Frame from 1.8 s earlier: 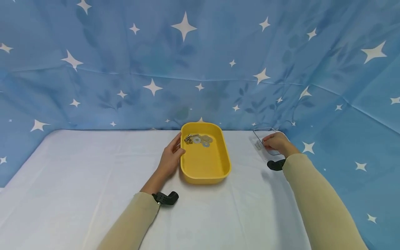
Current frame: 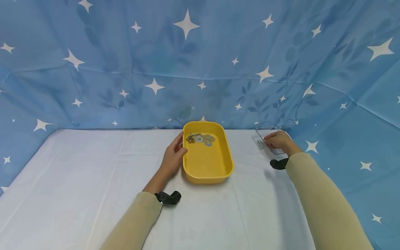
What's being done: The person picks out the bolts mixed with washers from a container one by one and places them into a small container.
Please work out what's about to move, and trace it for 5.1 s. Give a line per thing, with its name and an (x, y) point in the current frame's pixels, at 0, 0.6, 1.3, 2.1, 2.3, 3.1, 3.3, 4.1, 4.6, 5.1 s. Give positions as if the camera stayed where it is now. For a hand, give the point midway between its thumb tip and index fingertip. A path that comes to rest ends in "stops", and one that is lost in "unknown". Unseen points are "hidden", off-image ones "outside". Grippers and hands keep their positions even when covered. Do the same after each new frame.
right hand: (269, 140) (259, 117) (223, 122) (198, 134) (196, 136) (196, 138) (195, 138) (193, 142) (192, 145) (194, 146)

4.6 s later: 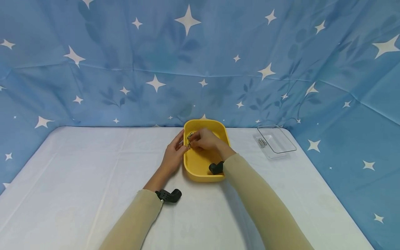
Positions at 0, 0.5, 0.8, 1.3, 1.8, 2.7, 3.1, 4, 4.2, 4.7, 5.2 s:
small metal bolt: hidden hidden (194, 141) (195, 140) (194, 139) (207, 133) (228, 128) (269, 133) (269, 137) (267, 139) (266, 141)
right hand: (193, 143) (195, 145) (196, 145) (197, 143) (197, 142) (210, 133) (232, 128) (274, 133) (273, 137) (272, 140) (272, 141)

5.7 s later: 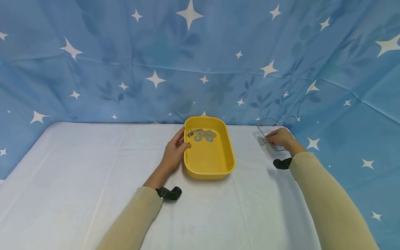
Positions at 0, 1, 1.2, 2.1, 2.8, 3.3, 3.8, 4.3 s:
right hand: (270, 138) (245, 124) (232, 125) (202, 129) (194, 138) (192, 141) stops

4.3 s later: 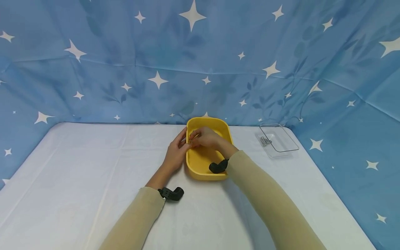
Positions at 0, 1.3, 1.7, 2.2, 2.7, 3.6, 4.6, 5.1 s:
small metal bolt: (191, 141) (222, 124) (246, 121) (272, 121) (275, 132) (272, 138) (270, 139) (270, 141)
right hand: (193, 143) (224, 126) (246, 123) (270, 122) (276, 132) (275, 138) (275, 138) (269, 122)

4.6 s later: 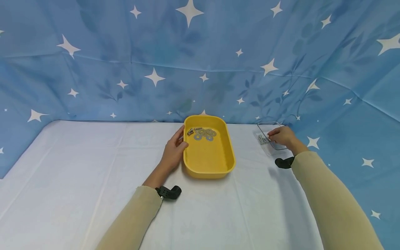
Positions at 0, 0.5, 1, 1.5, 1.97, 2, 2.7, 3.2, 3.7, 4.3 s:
right hand: (273, 136) (267, 120) (243, 116) (220, 119) (204, 125) (203, 125) (195, 131) (194, 131) (192, 131) (191, 134)

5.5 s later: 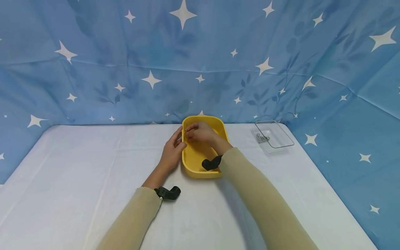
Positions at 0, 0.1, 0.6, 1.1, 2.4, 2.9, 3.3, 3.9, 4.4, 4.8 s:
dark metal bolt: (188, 131) (188, 130) (204, 128) (226, 124) (269, 129) (268, 134) (267, 136) stops
right hand: (189, 133) (190, 132) (207, 129) (229, 122) (272, 128) (272, 132) (271, 134) (271, 135) (271, 128) (255, 117)

